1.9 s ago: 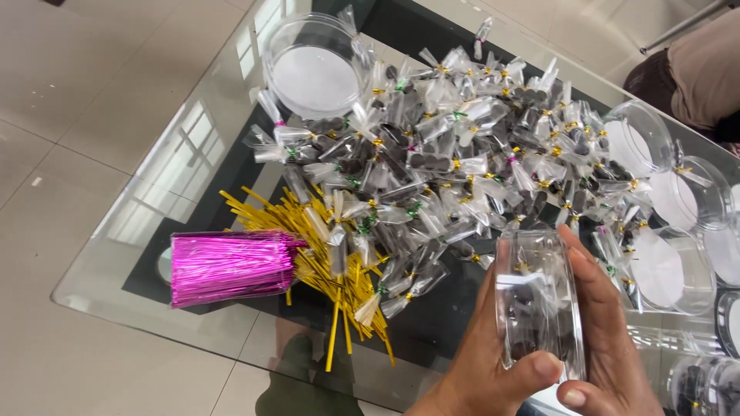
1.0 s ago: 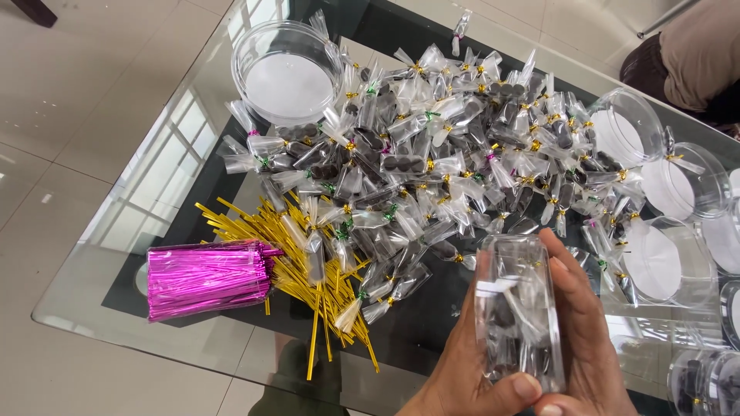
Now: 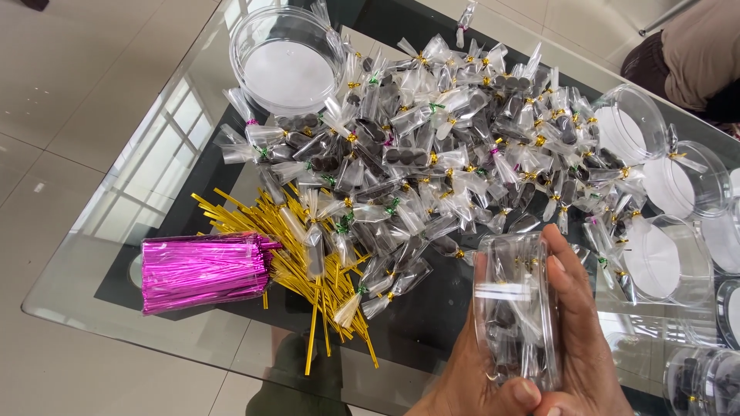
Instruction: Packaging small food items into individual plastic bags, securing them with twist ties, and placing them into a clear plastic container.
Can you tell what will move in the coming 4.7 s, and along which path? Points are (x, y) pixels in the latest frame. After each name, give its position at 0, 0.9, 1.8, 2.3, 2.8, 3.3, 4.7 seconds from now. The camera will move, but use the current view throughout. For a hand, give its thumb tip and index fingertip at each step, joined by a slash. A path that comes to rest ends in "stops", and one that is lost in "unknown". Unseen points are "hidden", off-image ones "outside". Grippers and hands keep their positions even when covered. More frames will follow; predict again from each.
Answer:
clear round plastic container of wrapped sweets: (511, 314) (488, 296) (488, 304) (486, 304) (482, 303) (484, 308) (479, 309)
clear round plastic lid: (546, 312) (516, 297) (521, 304) (518, 304) (513, 302) (513, 310) (501, 312)
left hand: (529, 380)/(532, 262) (460, 306)/(464, 232) (479, 301)/(512, 265) (478, 312)/(490, 232) (478, 325)/(465, 232) (459, 292)/(478, 231) (462, 281)/(480, 233)
right hand: (552, 408)/(551, 269) (491, 380)/(515, 258) (505, 396)/(519, 270) (511, 399)/(525, 270) (509, 392)/(521, 264) (489, 400)/(516, 278) (477, 395)/(504, 286)

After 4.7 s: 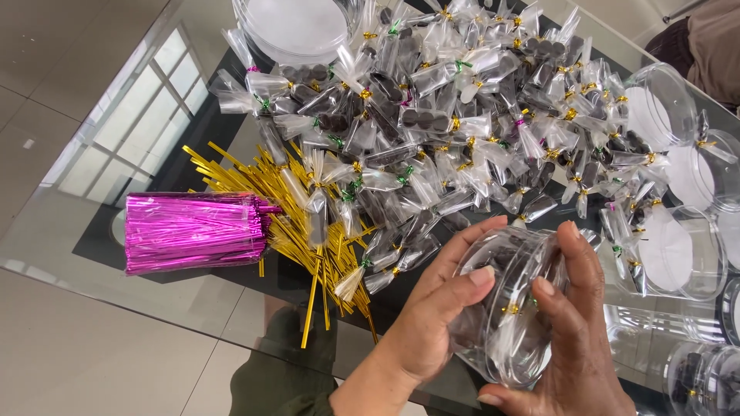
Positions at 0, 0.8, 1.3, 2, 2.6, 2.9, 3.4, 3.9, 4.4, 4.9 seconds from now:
clear round plastic container of wrapped sweets: (502, 305) (511, 296) (508, 297) (506, 292) (503, 287) (500, 287) (507, 286) (516, 293) (511, 300) (510, 299)
clear round plastic lid: (527, 310) (541, 302) (539, 301) (544, 295) (536, 290) (530, 289) (531, 284) (554, 296) (577, 312) (681, 312)
wrapped sweet with green twist tie: hidden hidden hidden hidden hidden hidden hidden hidden (534, 270) (512, 265)
wrapped sweet with gold twist tie: hidden hidden hidden hidden hidden hidden hidden (519, 207) (521, 216) (496, 214)
left hand: (488, 274)/(505, 222) (501, 291)/(497, 218) (501, 299)/(499, 222) (512, 304)/(492, 222) (496, 291)/(484, 220) (498, 296)/(482, 221) (475, 258)/(479, 215) (487, 265)/(479, 206) (482, 270)/(492, 208) (457, 257)/(473, 216)
right hand: (493, 394)/(536, 283) (499, 389)/(552, 268) (506, 390)/(552, 269) (515, 387)/(552, 247) (508, 372)/(555, 248) (506, 377)/(550, 241) (548, 373)/(541, 247) (557, 401)/(573, 276) (588, 361)/(589, 288) outside/(689, 253)

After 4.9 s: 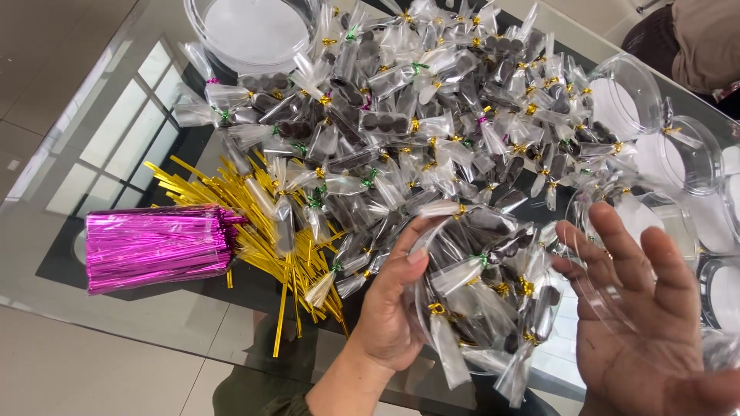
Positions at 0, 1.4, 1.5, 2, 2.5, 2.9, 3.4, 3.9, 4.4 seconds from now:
clear round plastic container of wrapped sweets: (480, 295) (499, 339) (502, 342) (490, 332) (507, 351) (508, 345) (494, 333) (488, 323) (469, 295)
clear round plastic lid: (634, 298) (492, 182) stops
wrapped sweet with green twist tie: (481, 261) (519, 311) (565, 289) (541, 323) (546, 372) (547, 366) (525, 348) (518, 328) (495, 293)
wrapped sweet with gold twist tie: (462, 211) (506, 257) (507, 259) (492, 244) (527, 275) (650, 299) (568, 317) (535, 307) (507, 268)
left hand: (425, 256)/(443, 214) (463, 285)/(493, 256) (463, 286)/(495, 257) (447, 276)/(484, 249) (473, 294)/(503, 271) (469, 288)/(504, 264) (450, 272)/(491, 245) (436, 262)/(481, 231) (401, 248)/(446, 208)
right hand: (694, 330)/(645, 239) (538, 320)/(517, 288) (566, 310)/(570, 259) (547, 331)/(532, 323) (544, 304)/(536, 265) (587, 314)/(646, 278) (532, 334)/(538, 294) outside/(534, 325) (503, 380)/(536, 309)

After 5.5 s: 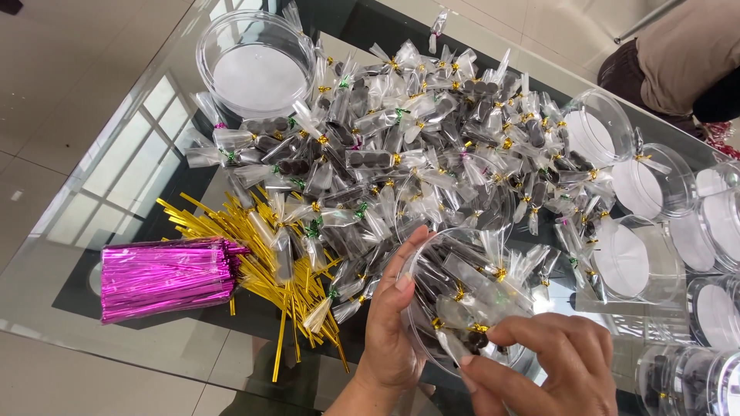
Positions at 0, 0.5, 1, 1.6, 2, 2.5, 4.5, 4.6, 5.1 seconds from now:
clear round plastic container of wrapped sweets: (468, 305) (477, 315) (510, 379) (475, 353) (465, 340) (463, 336) outside outside outside
clear round plastic lid: (457, 211) (457, 211) (548, 269) (628, 321) (492, 365) (480, 337) hidden hidden hidden
wrapped sweet with green twist tie: (497, 298) (504, 309) (507, 329) (509, 354) (495, 324) hidden hidden hidden outside
wrapped sweet with gold twist tie: (499, 274) (505, 285) (557, 399) (512, 328) (493, 300) (505, 301) hidden hidden hidden
left hand: (407, 281)/(430, 233) (408, 287)/(433, 236) (435, 337)/(491, 292) (419, 324)/(435, 264) (403, 310)/(416, 252) (413, 320)/(421, 251) unknown
right hand: (466, 368)/(465, 365) (645, 299)/(634, 245) (647, 326)/(510, 226) (598, 305)/(625, 237) outside/(455, 350) outside/(461, 301) outside unknown

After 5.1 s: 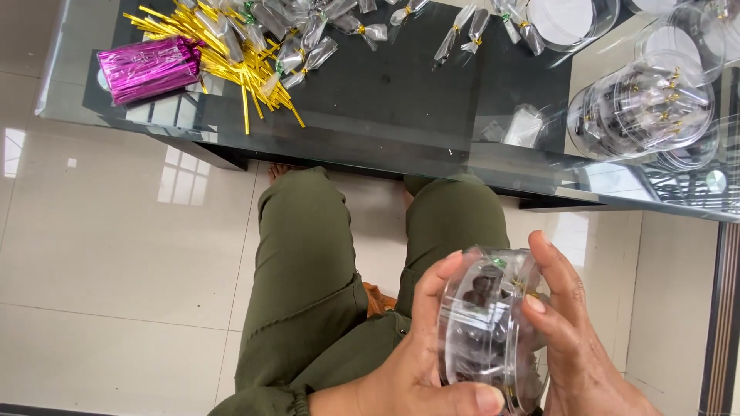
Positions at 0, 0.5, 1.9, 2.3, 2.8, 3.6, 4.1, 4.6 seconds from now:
clear round plastic container of wrapped sweets: (483, 329) (471, 325) (472, 339) (474, 339) (473, 338) (457, 328) stops
clear round plastic lid: (526, 333) (511, 328) (503, 344) (500, 343) (498, 340) (487, 332) stops
wrapped sweet with green twist tie: (498, 263) (489, 260) (477, 294) hidden hidden (451, 294) (456, 313) (449, 324)
left hand: (488, 389)/(463, 260) (468, 377)/(446, 260) (445, 338)/(432, 301) (454, 341)/(476, 309) (444, 332)/(471, 307) (437, 337)/(427, 245) (448, 344)/(443, 249) (444, 365)/(443, 267)
right hand: outside/(520, 307) (489, 387)/(510, 305) outside/(484, 363) outside/(480, 379) outside/(471, 371) outside/(467, 334) outside/(480, 347) (495, 414)/(489, 329)

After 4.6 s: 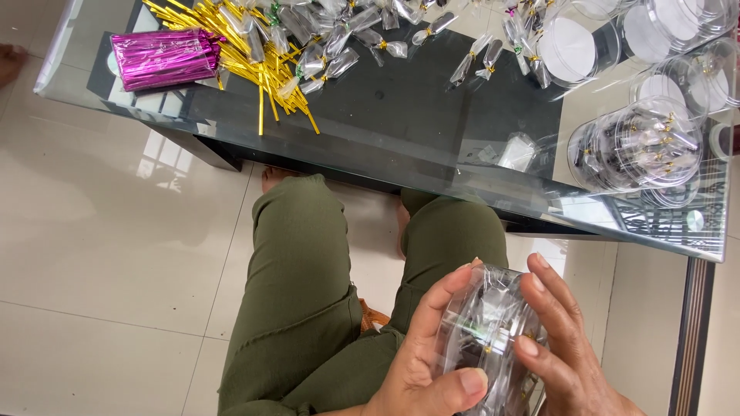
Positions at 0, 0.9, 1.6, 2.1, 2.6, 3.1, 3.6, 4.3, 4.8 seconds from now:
clear round plastic container of wrapped sweets: (483, 340) (488, 346) (490, 358) (486, 351) (477, 329) (472, 369) (489, 393) (485, 409) (497, 415)
clear round plastic lid: (515, 344) (524, 351) (522, 366) (505, 355) (486, 328) (473, 367) (489, 395) (487, 407) (497, 411)
wrapped sweet with green twist tie: (474, 335) (476, 348) (471, 340) (476, 348) (479, 353) (482, 357) (495, 400) (489, 383) (502, 382)
wrapped sweet with gold twist tie: hidden hidden hidden hidden hidden (469, 343) (478, 379) (469, 375) (482, 372)
left hand: (474, 376)/(468, 278) (473, 386)/(471, 288) (473, 364)/(464, 276) (466, 328)/(469, 273) (454, 295)/(460, 269) (435, 326)/(450, 294) (446, 376)/(444, 336) (445, 364)/(440, 305) (446, 351)/(448, 299)
right hand: outside/(515, 342) outside/(526, 347) outside/(516, 344) outside/(497, 318) (453, 385)/(477, 294) (508, 343)/(496, 296) (516, 373)/(503, 327) (527, 367)/(498, 307) outside

